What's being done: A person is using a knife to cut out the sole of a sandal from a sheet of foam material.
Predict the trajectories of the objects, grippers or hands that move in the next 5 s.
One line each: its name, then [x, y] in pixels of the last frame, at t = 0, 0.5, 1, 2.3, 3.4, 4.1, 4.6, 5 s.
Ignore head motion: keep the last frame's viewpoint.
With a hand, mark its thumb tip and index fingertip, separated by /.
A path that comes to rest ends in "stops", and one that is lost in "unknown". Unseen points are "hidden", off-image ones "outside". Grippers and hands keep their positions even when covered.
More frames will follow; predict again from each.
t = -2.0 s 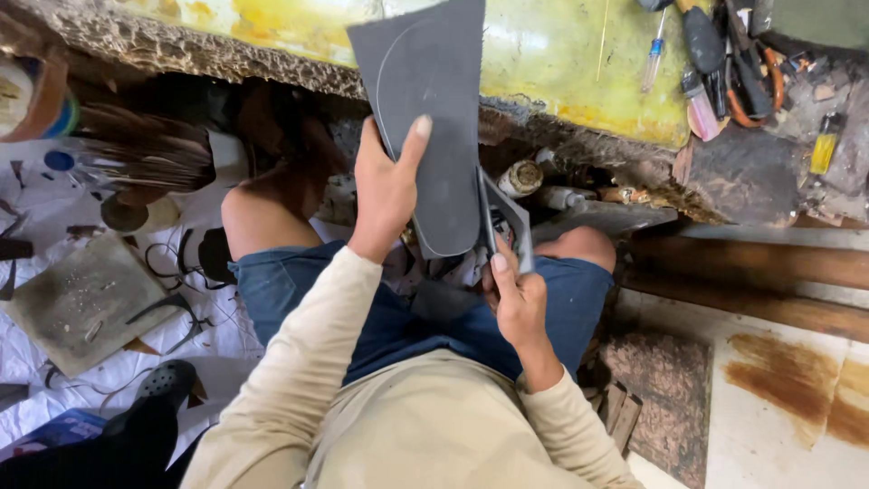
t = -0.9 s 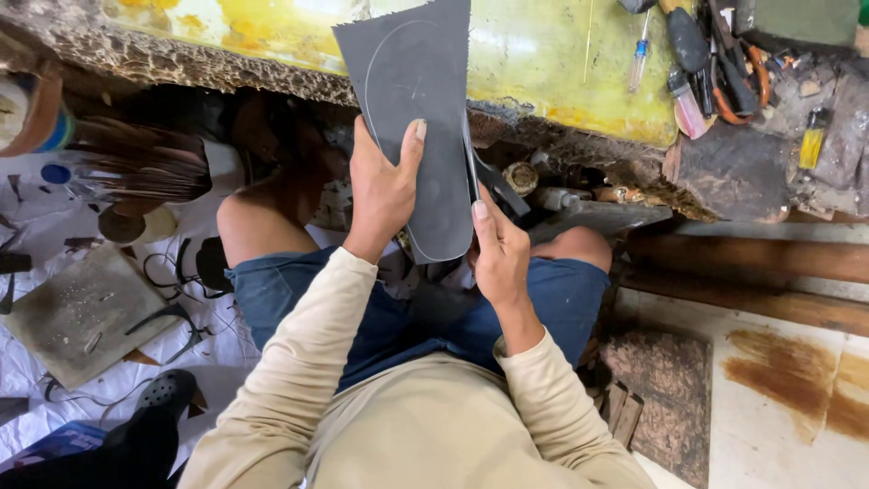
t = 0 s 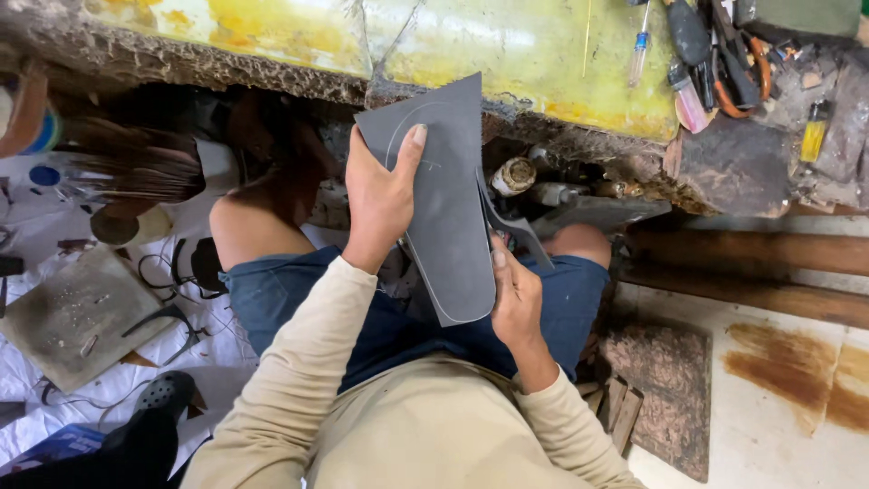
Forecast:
gray foam sandal sole: [444, 211] [442, 208] [435, 211] [391, 223] [417, 240] [378, 193] [377, 197] [371, 191]
wide-bladed knife with black handle: [489, 228] [484, 195] [484, 183] [479, 162] [582, 193] [489, 243] [489, 236] [491, 225]
gray foam offcut strip: [513, 225] [518, 207] [522, 197] [515, 166] hidden hidden hidden hidden
left hand: [426, 124]/[382, 112] [431, 124]/[385, 105] [429, 124]/[386, 108] [419, 127]/[389, 125] [443, 246]/[455, 208] [456, 190]/[448, 194] stops
right hand: [501, 257]/[487, 233] [500, 226]/[486, 204] [504, 205]/[486, 192] [502, 177]/[516, 221] [528, 224]/[529, 203] [503, 283]/[489, 256] [500, 273]/[487, 246] [503, 263]/[491, 237]

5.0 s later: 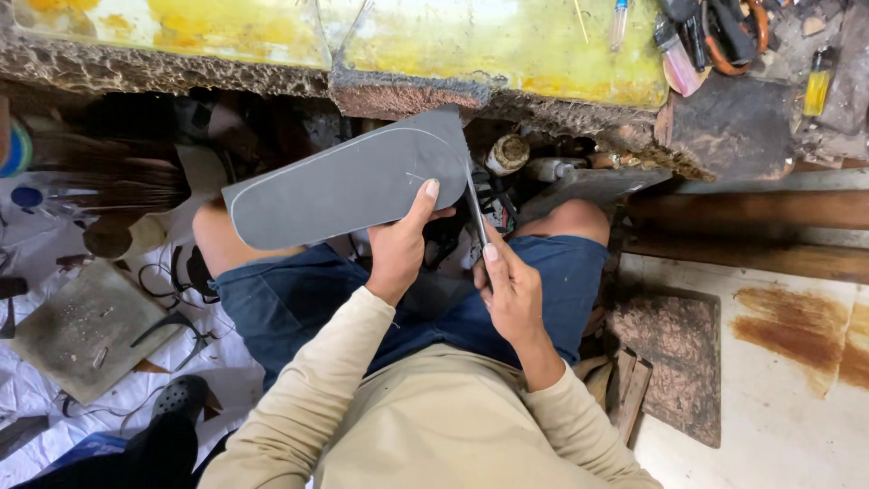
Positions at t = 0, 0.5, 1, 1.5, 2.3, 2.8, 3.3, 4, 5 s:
gray foam sandal sole: [349, 187] [335, 170] [330, 165] [324, 159] [334, 84] [336, 81] [336, 76] [339, 70] [386, 126]
wide-bladed knife with black handle: [478, 212] [472, 194] [468, 176] [465, 165] [464, 195] [461, 191] [458, 174] [447, 152] [460, 207]
gray foam offcut strip: hidden hidden [449, 127] [443, 125] [466, 141] [462, 146] [465, 140] [469, 126] [490, 197]
left hand: [436, 182]/[434, 184] [422, 176]/[420, 175] [419, 180]/[416, 179] [413, 181]/[409, 174] [400, 125]/[354, 104] [399, 120]/[344, 98] [393, 123]/[342, 95] [384, 122]/[353, 103] [376, 105]/[367, 114]
right hand: [492, 251]/[479, 224] [493, 230]/[476, 206] [492, 208]/[472, 187] [480, 183]/[462, 168] [476, 229]/[468, 205] [482, 234]/[471, 214] [474, 207]/[469, 247] [469, 189]/[459, 214] [477, 235]/[463, 212]

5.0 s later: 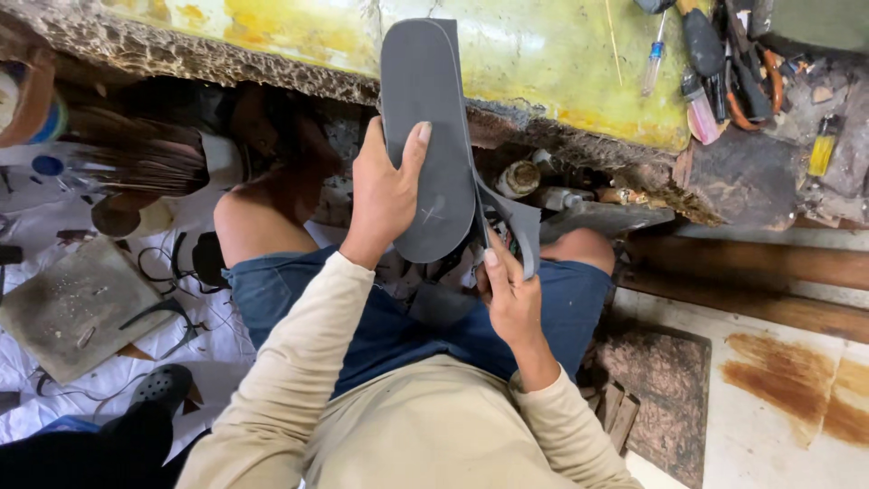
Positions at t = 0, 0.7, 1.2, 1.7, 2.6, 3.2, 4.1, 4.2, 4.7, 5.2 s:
gray foam sandal sole: [428, 140] [424, 140] [433, 172] [458, 225] [451, 225] [415, 218] [413, 232] [391, 194] [194, 219] [236, 274]
wide-bladed knife with black handle: [483, 224] [476, 175] [481, 174] [497, 230] [492, 181] [498, 172] [520, 206] [516, 218] [517, 237] [496, 237]
gray foam offcut strip: [519, 217] [515, 202] [514, 184] [536, 239] [512, 183] [514, 158] hidden hidden hidden hidden
left hand: [424, 119]/[409, 127] [430, 120]/[411, 131] [436, 145]/[418, 157] [455, 153]/[442, 170] [458, 147]/[443, 162] [450, 149]/[432, 158] [427, 171]/[415, 167] [348, 158]/[330, 142] [187, 269]/[177, 283] [284, 305]/[260, 294]
right hand: [497, 253]/[484, 230] [489, 211]/[478, 186] [495, 214]/[482, 185] [509, 268]/[494, 242] [510, 210]/[495, 188] [521, 192]/[502, 176] [517, 240]/[502, 230] [514, 250]/[503, 240] [509, 257]/[501, 273] [488, 259]/[483, 268]

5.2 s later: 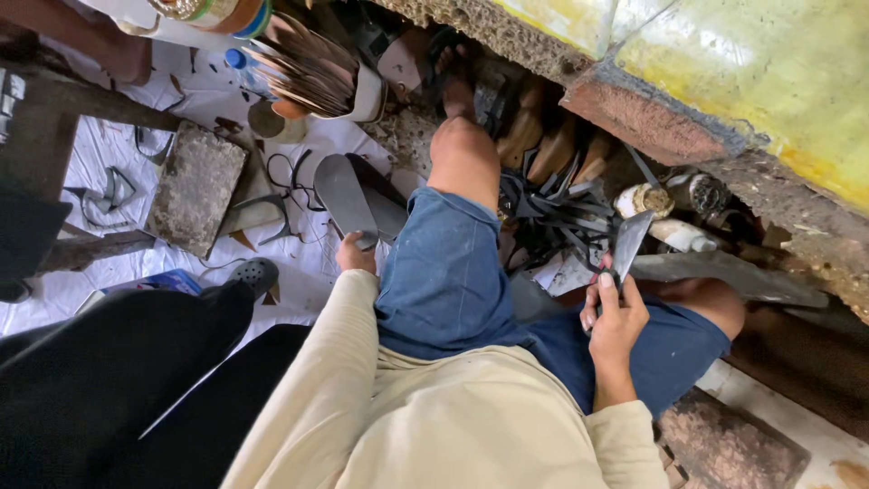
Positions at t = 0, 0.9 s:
wide-bladed knife with black handle: [625, 253] [697, 266]
left hand: [375, 242]/[358, 225] [327, 93]/[326, 75]
right hand: [607, 272]/[596, 279] [700, 303]/[671, 273]

